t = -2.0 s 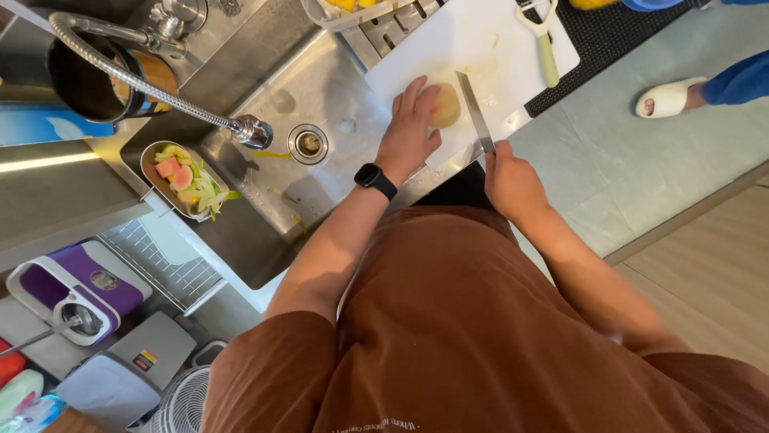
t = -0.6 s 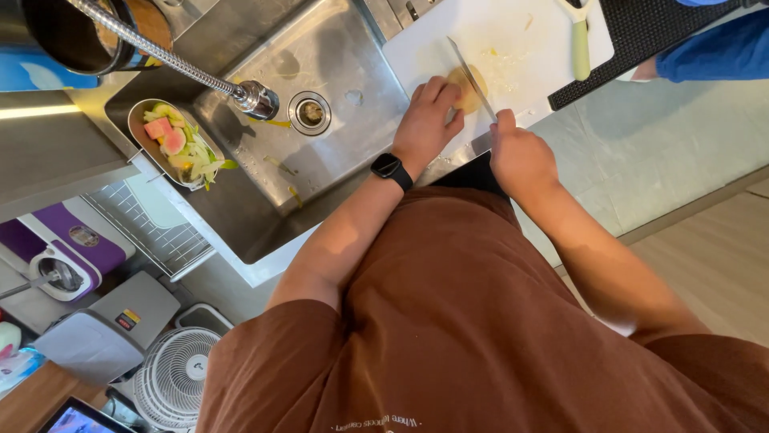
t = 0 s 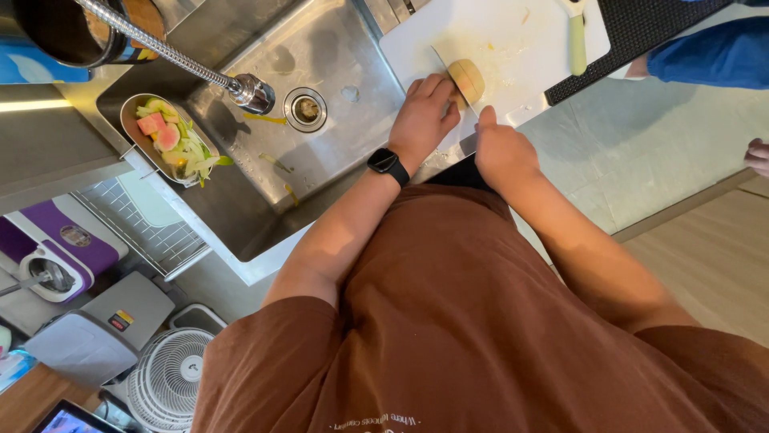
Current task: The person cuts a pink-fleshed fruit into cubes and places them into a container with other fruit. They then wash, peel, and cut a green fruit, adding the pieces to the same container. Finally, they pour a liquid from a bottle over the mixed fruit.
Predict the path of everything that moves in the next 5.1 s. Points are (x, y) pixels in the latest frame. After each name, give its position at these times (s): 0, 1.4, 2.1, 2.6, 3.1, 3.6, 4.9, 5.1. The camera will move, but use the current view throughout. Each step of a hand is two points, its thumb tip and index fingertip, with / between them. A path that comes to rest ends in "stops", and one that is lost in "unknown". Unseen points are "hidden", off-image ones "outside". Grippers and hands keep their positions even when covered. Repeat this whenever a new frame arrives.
cleaver with wooden handle: (467, 102) (495, 108) (487, 97) (483, 107) (471, 86) (468, 103) (494, 93) (516, 94)
left hand: (451, 106)/(451, 101) (467, 112)/(462, 68) (465, 113)/(460, 70) (460, 112)/(457, 79) (459, 110)/(458, 79) (445, 107)/(449, 104) (444, 103)/(447, 98) (437, 100)/(472, 68)
right hand: (490, 142)/(488, 134) (503, 146)/(513, 142) (496, 132)/(505, 137) (492, 145)/(502, 145) (484, 123)/(490, 126) (479, 141)/(490, 141) (499, 129)/(510, 135) (518, 132)/(527, 139)

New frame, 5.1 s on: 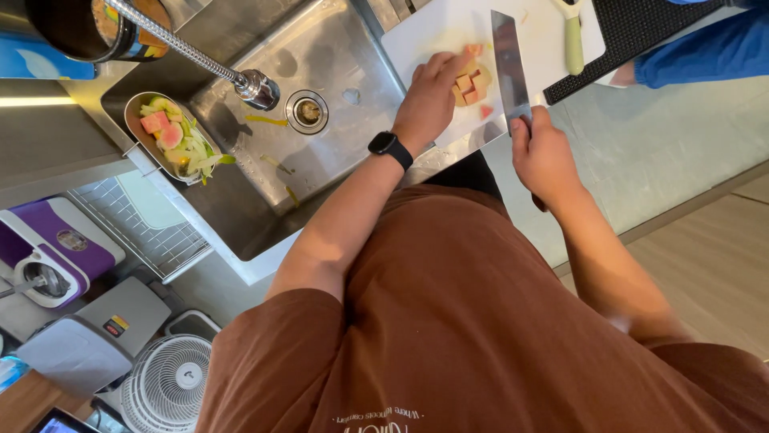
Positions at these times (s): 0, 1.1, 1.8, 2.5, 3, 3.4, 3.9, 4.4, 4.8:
cleaver with wooden handle: (514, 87) (462, 105) (454, 109) (510, 87) (555, 112) (546, 117) stops
peeled pink-fleshed guava: (470, 85) (467, 87) (464, 88) (467, 85) hidden hidden hidden (463, 33) outside
left hand: (437, 94)/(470, 62) (430, 90)/(433, 82) (430, 93)/(434, 93) (454, 115)/(457, 64) (492, 97)/(493, 81) (483, 85)/(488, 70) (479, 74)/(481, 73) (486, 14)/outside outside
right hand: (516, 124)/(526, 132) (469, 142)/(477, 138) (479, 163)/(474, 148) (511, 125)/(518, 122) (557, 148)/(561, 144) (553, 151)/(556, 149) stops

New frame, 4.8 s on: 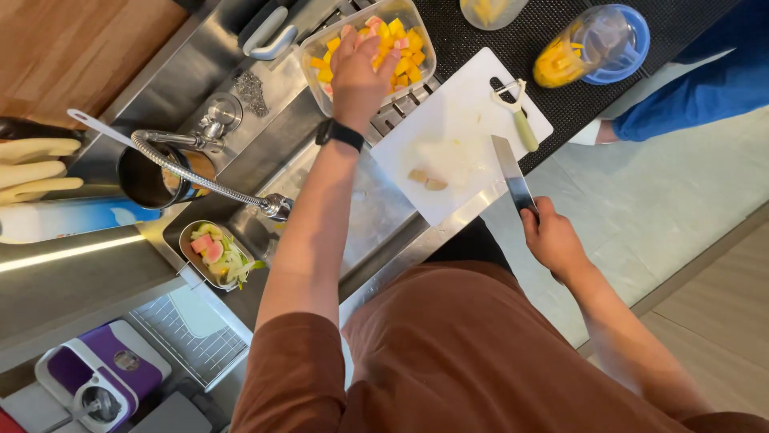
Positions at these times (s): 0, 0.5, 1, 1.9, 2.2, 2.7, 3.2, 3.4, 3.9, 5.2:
cleaver with wooden handle: (517, 185) (509, 187) (505, 191) (447, 152) stops
green guava: outside outside outside outside outside outside (453, 225) (414, 269) (353, 293) (305, 276)
clear plastic wrap: outside outside outside outside outside outside (466, 228) (423, 271) (360, 303) (321, 272)
left hand: (395, 52)/(380, 41) (437, 197)/(436, 192) (433, 157)/(424, 144) (389, 219)/(387, 213) (425, 189)/(421, 183) (482, 141)/(478, 136) (445, 191)/(464, 179) (406, 241)/(412, 231) (368, 318)/(354, 279) (302, 286)/(284, 263)
right hand: (527, 213)/(533, 217) (519, 214)/(525, 209) (517, 220)/(522, 215) (632, 82)/(626, 84) outside outside (460, 251)/(454, 196) (419, 296)/(409, 253) (369, 326)/(359, 312) (323, 294)/(318, 290)

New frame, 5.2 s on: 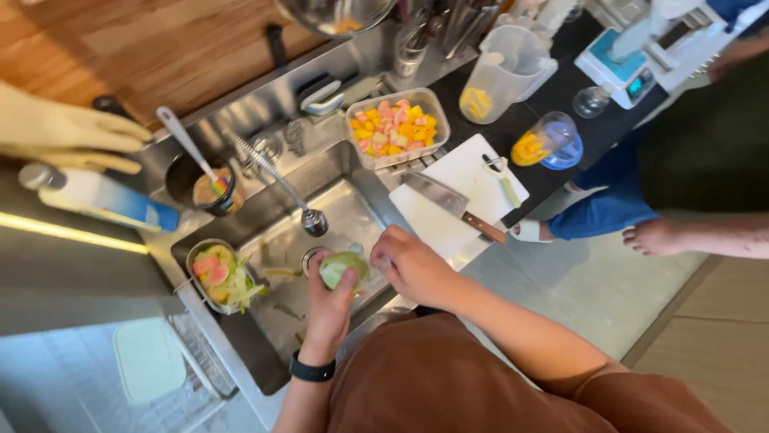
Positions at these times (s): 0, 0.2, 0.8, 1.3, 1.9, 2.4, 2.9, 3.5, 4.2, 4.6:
green guava: (342, 271) (307, 267) (297, 273) (266, 306) (206, 366) (189, 380) (306, 288) (433, 213) (352, 253) (328, 244)
clear plastic wrap: (358, 268) (341, 264) (339, 257) (319, 273) (227, 279) stops
left hand: (351, 268)/(329, 252) (327, 258)/(304, 248) (269, 266)/(293, 252) (276, 303)/(278, 275) (212, 371)/(220, 337) (190, 380)/(206, 355) (300, 296)/(310, 276) (405, 220)/(431, 213) (335, 250)/(345, 246) (320, 232)/(331, 236)
right hand: (381, 264)/(377, 260) (351, 273)/(354, 275) (337, 288)/(321, 235) (328, 299)/(288, 262) (208, 252)/(210, 257) (212, 306)/(185, 286) (423, 238)/(423, 232) (480, 221)/(478, 208) (322, 180)/(309, 159) (282, 179)/(278, 176)

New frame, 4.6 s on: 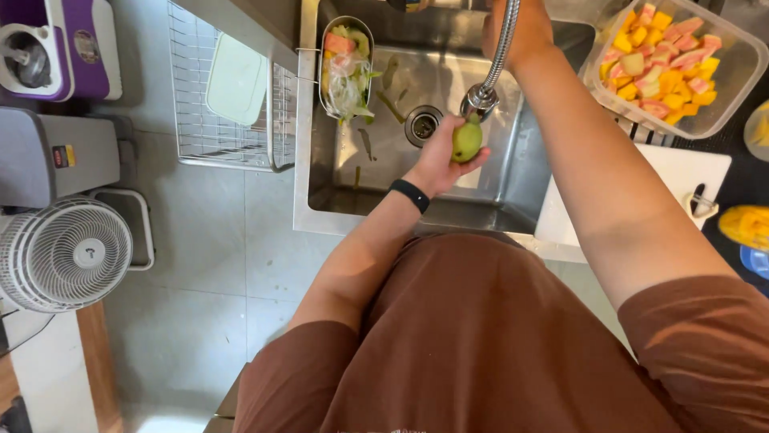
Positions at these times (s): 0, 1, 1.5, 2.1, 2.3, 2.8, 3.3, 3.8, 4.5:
cleaver with wooden handle: (607, 209) (607, 209) (607, 209) (635, 204) (649, 211) (621, 226) (609, 200) (624, 221) (617, 230)
green guava: (466, 141) (452, 145) (381, 177) (592, 215) (621, 215) (613, 206) (615, 213) (590, 233) (613, 218)
left hand: (466, 117)/(470, 128) (466, 154)/(452, 131) (373, 158)/(388, 171) (612, 240)/(604, 197) (635, 236)/(634, 208) (625, 214)/(622, 202) (627, 222)/(625, 208) (603, 249)/(594, 223) (628, 226)/(621, 210)
right hand: (482, 21)/(480, 12) outside/(503, 16) (519, 93)/(509, 95) (637, 250)/(654, 237) (668, 260)/(670, 242) (654, 284)/(649, 265) (631, 253)/(637, 235) (663, 266)/(657, 253) (651, 288)/(646, 271)

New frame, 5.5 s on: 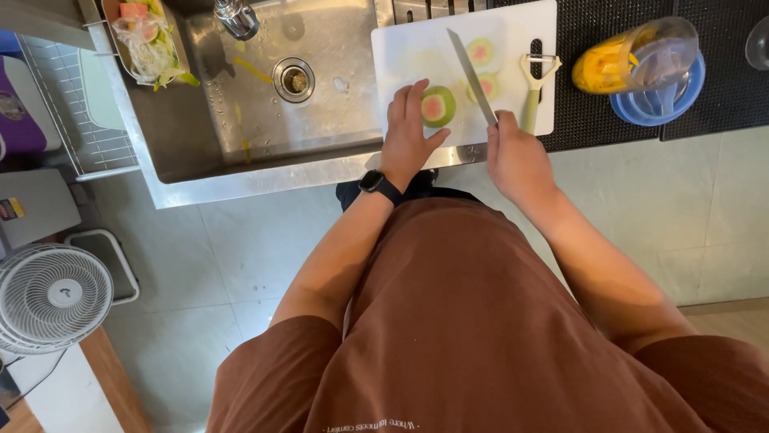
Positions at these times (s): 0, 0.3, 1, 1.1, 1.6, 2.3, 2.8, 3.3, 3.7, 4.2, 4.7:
cleaver with wooden handle: (479, 94) (458, 114) (473, 111) (472, 112) (467, 114) (463, 104) (460, 97) (453, 113) (455, 109) (448, 99) (460, 87)
green guava: (436, 106) (441, 104) (449, 107) (449, 107) (454, 106) (453, 104) (453, 104) (453, 104) (453, 104) (453, 104) (445, 92)
left hand: (444, 129)/(427, 82) (442, 127)/(427, 99) (459, 126)/(442, 95) (453, 128)/(441, 95) (447, 116)/(434, 93) (465, 36)/(457, 45) (399, 52)/(403, 53) (436, 28)/(441, 30) (439, 34)/(448, 39) (438, 42)/(436, 37) (436, 108)/(436, 77)
right hand: (492, 131)/(498, 122) (477, 155)/(484, 147) (489, 155)/(493, 145) (487, 156)/(492, 146) (492, 167)/(489, 161) (489, 161)/(482, 136) (476, 143)/(484, 150) (482, 163)/(480, 162) (478, 158)/(474, 151) (467, 142)/(471, 144) (476, 118)/(488, 122)

